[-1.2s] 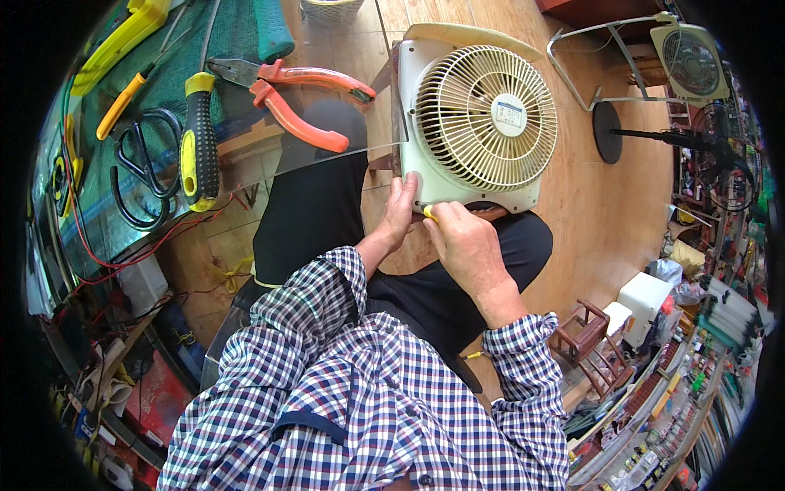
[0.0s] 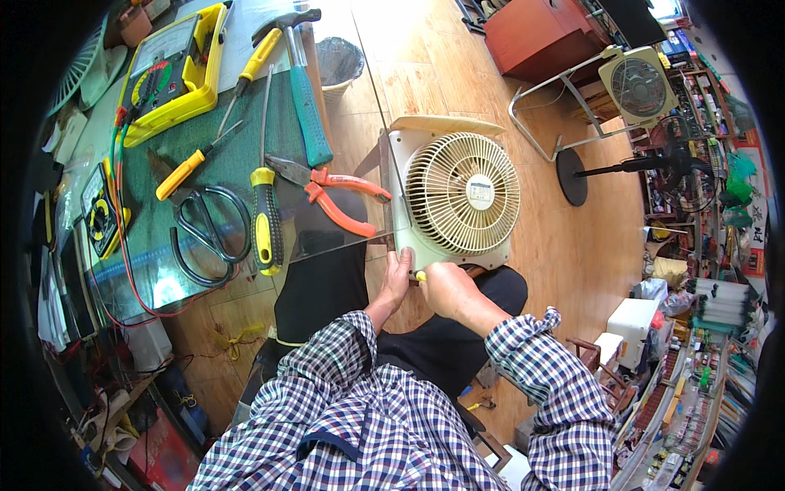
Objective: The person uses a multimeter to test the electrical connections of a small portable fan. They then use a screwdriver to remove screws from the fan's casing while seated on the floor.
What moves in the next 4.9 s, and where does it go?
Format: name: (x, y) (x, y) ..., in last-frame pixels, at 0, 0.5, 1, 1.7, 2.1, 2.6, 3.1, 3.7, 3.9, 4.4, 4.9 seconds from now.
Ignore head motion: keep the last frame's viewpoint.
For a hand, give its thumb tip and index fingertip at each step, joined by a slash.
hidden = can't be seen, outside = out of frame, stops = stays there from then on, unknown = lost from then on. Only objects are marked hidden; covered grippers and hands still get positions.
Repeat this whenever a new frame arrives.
right hand: (424, 285)/(432, 288) (436, 289)/(438, 284) (424, 277)/(427, 293) (423, 286)/(430, 294) (430, 294)/(434, 288) (427, 296)/(432, 294) (421, 278)/(428, 276) (428, 280)/(438, 280) (422, 274)/(435, 269) (421, 272)/(435, 253) (424, 273)/(436, 255)

